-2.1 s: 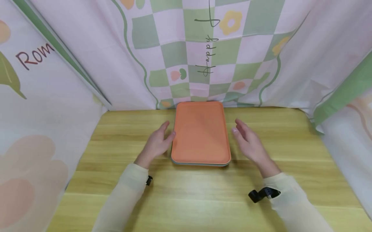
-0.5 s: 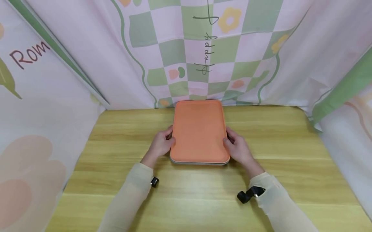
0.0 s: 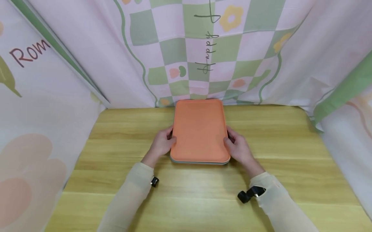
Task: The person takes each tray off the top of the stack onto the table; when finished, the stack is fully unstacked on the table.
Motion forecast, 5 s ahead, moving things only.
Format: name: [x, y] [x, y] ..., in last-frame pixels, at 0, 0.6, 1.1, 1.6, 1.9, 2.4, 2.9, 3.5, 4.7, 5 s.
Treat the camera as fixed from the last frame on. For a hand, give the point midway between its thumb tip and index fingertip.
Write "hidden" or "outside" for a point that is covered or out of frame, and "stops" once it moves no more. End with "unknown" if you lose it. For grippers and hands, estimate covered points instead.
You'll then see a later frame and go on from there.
orange tray: [199, 130] [199, 130] [200, 130] [200, 130] [200, 130] [200, 130] [199, 130] [197, 131] [184, 130] [180, 130]
left hand: [183, 130] [183, 129] [183, 130] [182, 131] [182, 132] [182, 131] [181, 132] [179, 131] [167, 132] [162, 131]

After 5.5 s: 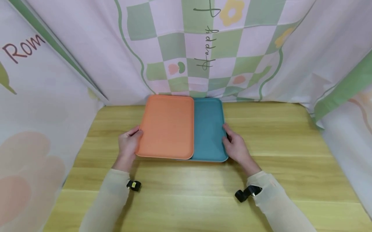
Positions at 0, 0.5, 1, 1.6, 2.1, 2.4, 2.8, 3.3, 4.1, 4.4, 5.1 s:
orange tray: [167, 126] [154, 126] [140, 128] [129, 130] stops
left hand: [149, 128] [135, 129] [123, 130] [113, 132] [110, 133] [111, 135] [111, 136] [107, 131] [136, 122] [153, 122] [175, 125]

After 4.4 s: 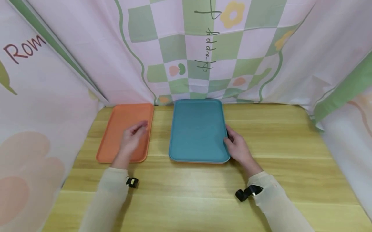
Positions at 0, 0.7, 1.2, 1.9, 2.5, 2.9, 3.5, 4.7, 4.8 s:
teal tray: [199, 130] [199, 130] [199, 130] [195, 130] [184, 130] [180, 130] [174, 130] stops
left hand: [153, 124] [175, 127] [180, 131] [177, 132] [167, 132] [162, 131] [155, 131] stops
right hand: [233, 130] [233, 130] [233, 130] [229, 130] [218, 129] [213, 129] [206, 130] stops

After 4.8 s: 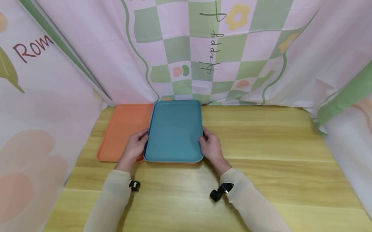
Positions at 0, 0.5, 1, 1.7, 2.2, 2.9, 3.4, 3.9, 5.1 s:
teal tray: [176, 130] [180, 130] [187, 129] [203, 129] [219, 131] [231, 131] [234, 133] [229, 133] [228, 134]
right hand: [209, 131] [213, 128] [220, 127] [238, 128] [254, 130] [267, 130] [268, 132] [263, 131] [264, 134]

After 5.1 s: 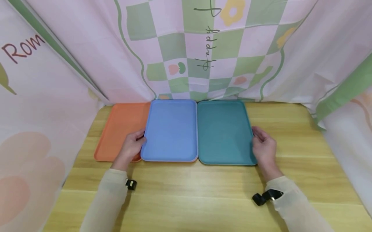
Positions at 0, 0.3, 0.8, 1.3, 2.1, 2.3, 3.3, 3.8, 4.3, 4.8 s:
blue tray: [171, 130] [171, 130] [171, 130] [171, 130] [171, 130] [171, 130] [171, 130] [174, 130] [176, 131] [181, 131]
right hand: [262, 131] [262, 130] [255, 126] [235, 127] [209, 130] [207, 131] [204, 134] [208, 133] [211, 134] [215, 134]

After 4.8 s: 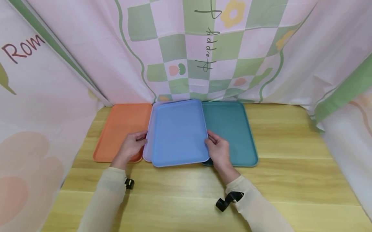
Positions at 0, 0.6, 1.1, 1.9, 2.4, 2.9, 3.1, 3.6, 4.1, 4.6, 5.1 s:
blue tray: [180, 132] [191, 132] [205, 131] [224, 133] [238, 133] [249, 135] [254, 135] [267, 135] [279, 134] [284, 133] [289, 134]
right hand: [214, 135] [227, 134] [243, 134] [263, 137] [277, 138] [288, 140] [293, 139] [306, 141] [318, 140] [325, 139] [329, 138]

